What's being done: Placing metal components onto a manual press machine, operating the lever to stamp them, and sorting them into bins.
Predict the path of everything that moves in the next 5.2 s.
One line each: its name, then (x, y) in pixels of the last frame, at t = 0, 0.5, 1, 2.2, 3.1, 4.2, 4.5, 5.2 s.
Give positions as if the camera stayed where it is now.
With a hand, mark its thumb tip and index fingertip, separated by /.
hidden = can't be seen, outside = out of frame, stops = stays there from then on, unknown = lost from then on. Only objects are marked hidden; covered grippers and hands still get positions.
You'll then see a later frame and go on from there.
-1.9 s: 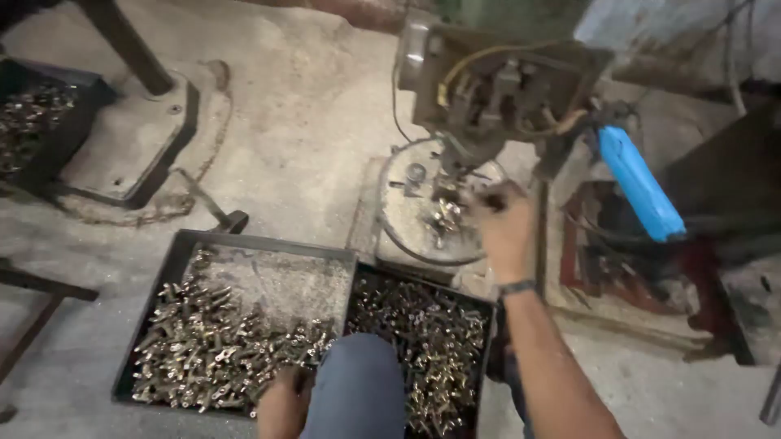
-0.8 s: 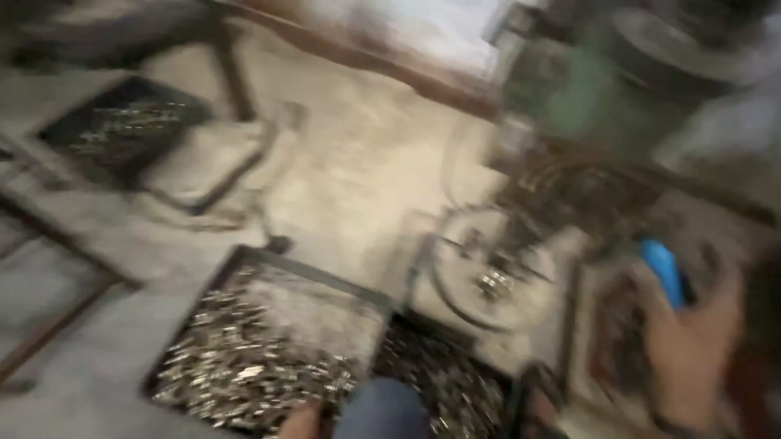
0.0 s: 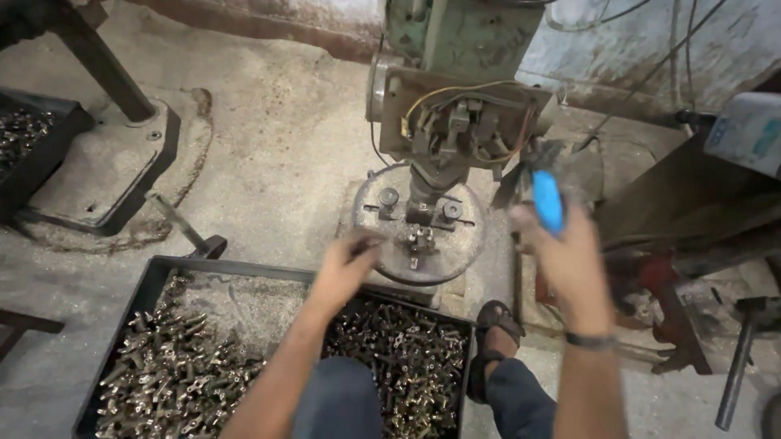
blue press lever: (548, 201) (529, 208) (600, 208) (548, 210) (633, 178) (633, 178) (634, 177) (540, 205)
threaded brass fitting: hidden hidden (250, 383) (432, 211) (436, 216) hidden hidden hidden
left hand: (376, 253)/(381, 238) (284, 409)/(292, 393) (257, 384)/(257, 375) (354, 258)/(348, 252) (289, 405)/(286, 391) (419, 231)/(419, 221) (422, 220)/(413, 220) (302, 394)/(298, 381)
right hand: (524, 211)/(545, 186) (503, 218)/(519, 212) (432, 231)/(438, 220) (521, 216)/(546, 190) (441, 227)/(447, 217) (610, 204)/(618, 201) (738, 220)/(725, 204) (517, 208)/(567, 179)

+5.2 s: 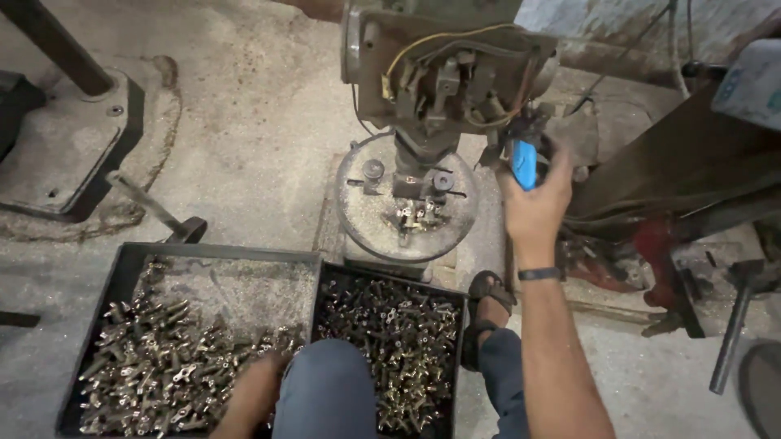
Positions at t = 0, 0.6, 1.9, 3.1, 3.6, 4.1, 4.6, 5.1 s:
blue press lever: (525, 165) (625, 128) (523, 167) (612, 129) (578, 158) (528, 168) (646, 161) (646, 161)
threaded brass fitting: hidden (246, 366) (411, 177) hidden hidden hidden hidden hidden
threaded brass fitting: hidden hidden hidden (361, 210) (413, 179) (413, 179) (413, 179) (440, 210)
threaded brass fitting: hidden hidden hidden hidden hidden hidden (255, 358) (303, 226)
left hand: (289, 367)/(284, 355) (268, 366)/(257, 354) (290, 346)/(289, 329) (359, 224)/(356, 206) (375, 200)/(359, 193) (295, 370)/(297, 349) (268, 352)/(263, 344) (320, 232)/(316, 220)
right hand: (501, 168)/(553, 134) (427, 195)/(432, 178) (492, 173)/(539, 147) (467, 203)/(474, 187) (575, 156)/(661, 117) (492, 172)/(514, 155) (423, 197)/(427, 184) (448, 218)/(454, 202)

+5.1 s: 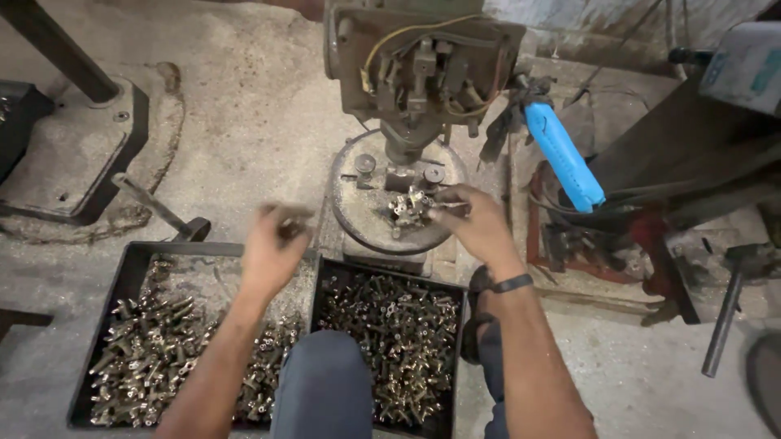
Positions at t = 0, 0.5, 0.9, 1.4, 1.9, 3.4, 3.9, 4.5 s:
blue press lever: (563, 156) (563, 156) (519, 161) (516, 174) (567, 158) (514, 174) (566, 157) (566, 157)
threaded brass fitting: (293, 224) (405, 170) (399, 173) (399, 173) (404, 179) hidden hidden hidden
threaded brass fitting: hidden hidden hidden hidden (229, 329) (397, 173) (409, 178) (414, 206)
left hand: (312, 230)/(308, 219) (401, 188)/(389, 179) (340, 221)/(331, 220) (289, 364)/(288, 356) (249, 326)/(241, 321) (269, 364)/(278, 347) (286, 372)/(284, 371) (300, 292)/(292, 278)
right hand: (437, 213)/(443, 197) (658, 126)/(664, 115) (492, 174)/(519, 155) (505, 165)/(494, 157) (410, 189)/(417, 181) (509, 161)/(486, 157) (415, 195)/(423, 189) (423, 222)/(427, 200)

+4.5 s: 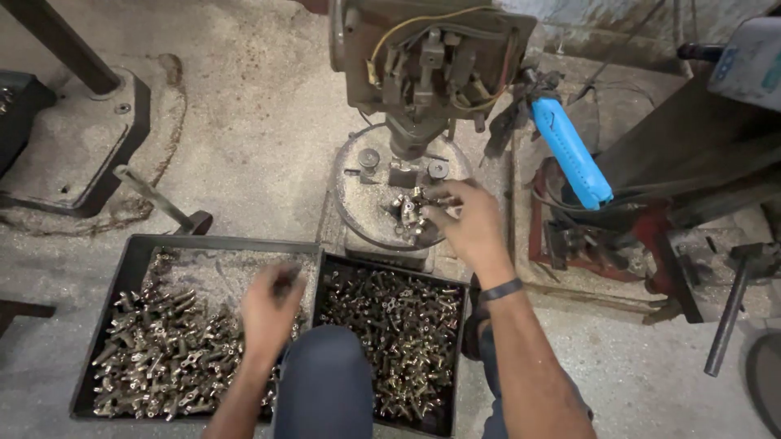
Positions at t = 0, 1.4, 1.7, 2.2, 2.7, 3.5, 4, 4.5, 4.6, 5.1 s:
round steel ring gauge: (369, 157) (369, 157) (377, 147) (343, 193) (341, 193) (392, 257) (420, 242) (421, 241) (422, 238) (424, 261)
threaded brass fitting: hidden hidden hidden (438, 198) (426, 190) (405, 229) (412, 256) (407, 245) (410, 244) (406, 259)
threaded brass fitting: (288, 279) (355, 169) hidden hidden hidden hidden hidden hidden hidden hidden
left hand: (302, 284)/(295, 269) (366, 177)/(357, 155) (376, 158)/(382, 145) (338, 186)/(331, 177) (336, 200)/(341, 191) (362, 240)/(398, 221) (405, 263)/(401, 232) (401, 262)/(400, 231) (403, 261)/(402, 230) (399, 274)/(407, 245)
right hand: (428, 215)/(433, 193) (427, 213)/(439, 208) (437, 205)/(448, 206) (442, 203)/(453, 201) (438, 215)/(442, 207) (395, 278)/(396, 245) (432, 244)/(427, 238) (431, 251)/(439, 246) (428, 255)/(437, 242) (425, 288)/(429, 250)

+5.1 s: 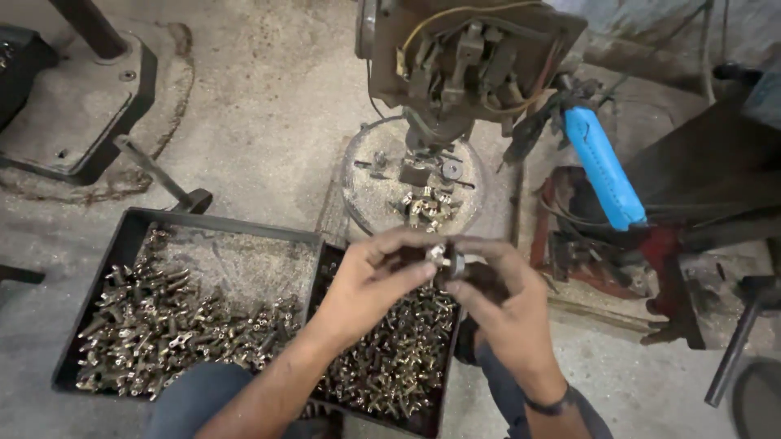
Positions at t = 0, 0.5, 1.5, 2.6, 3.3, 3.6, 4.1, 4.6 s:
round steel ring gauge: (454, 259) (440, 274) (448, 269) (448, 266) (449, 269) (451, 275) (454, 282) (442, 265)
threaded brass fitting: (437, 255) (423, 267) (431, 256) (429, 257) (429, 261) (432, 267) (438, 279) (422, 256)
left hand: (428, 270)/(438, 240) (411, 285)/(417, 261) (422, 274)/(430, 253) (424, 271)/(427, 248) (422, 272)/(425, 248) (426, 282)/(432, 254) (428, 288)/(434, 265) (418, 273)/(424, 252)
right hand: (452, 286)/(460, 247) (438, 293)/(446, 267) (446, 292)/(455, 261) (441, 288)/(450, 251) (446, 286)/(453, 255) (462, 271)/(449, 287) (457, 275)/(446, 279) (455, 285)/(458, 271)

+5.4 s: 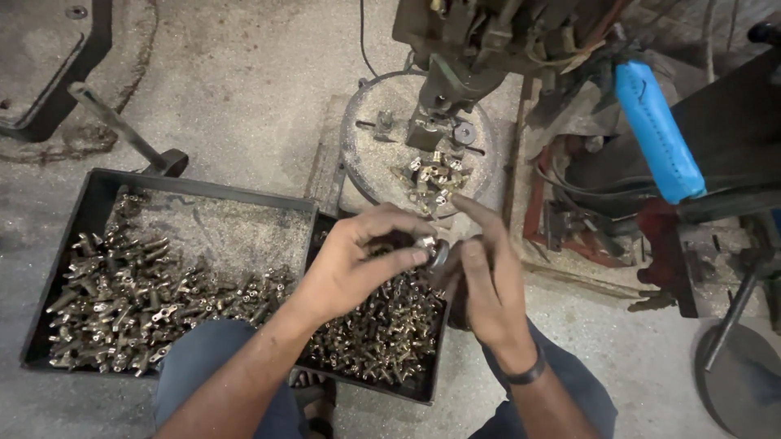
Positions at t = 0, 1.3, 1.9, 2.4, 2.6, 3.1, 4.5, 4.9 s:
round steel ring gauge: (439, 255) (448, 266) (442, 259) (439, 246) (439, 248) (430, 239) (434, 251) (432, 253)
threaded brass fitting: (426, 244) (436, 257) (431, 250) (430, 234) (427, 240) (417, 252) (431, 232) (417, 239)
left hand: (421, 257)/(427, 234) (425, 267)/(435, 240) (421, 261)/(432, 234) (422, 249)/(428, 229) (419, 252)/(426, 231) (411, 234)/(425, 224) (421, 233)/(418, 227) (413, 223)/(404, 219)
right hand: (447, 258)/(462, 207) (450, 251)/(432, 264) (441, 253)/(436, 249) (427, 265)/(444, 225) (429, 266)/(436, 247) (475, 234)/(450, 231) (448, 240)/(441, 226) (421, 269)/(426, 228)

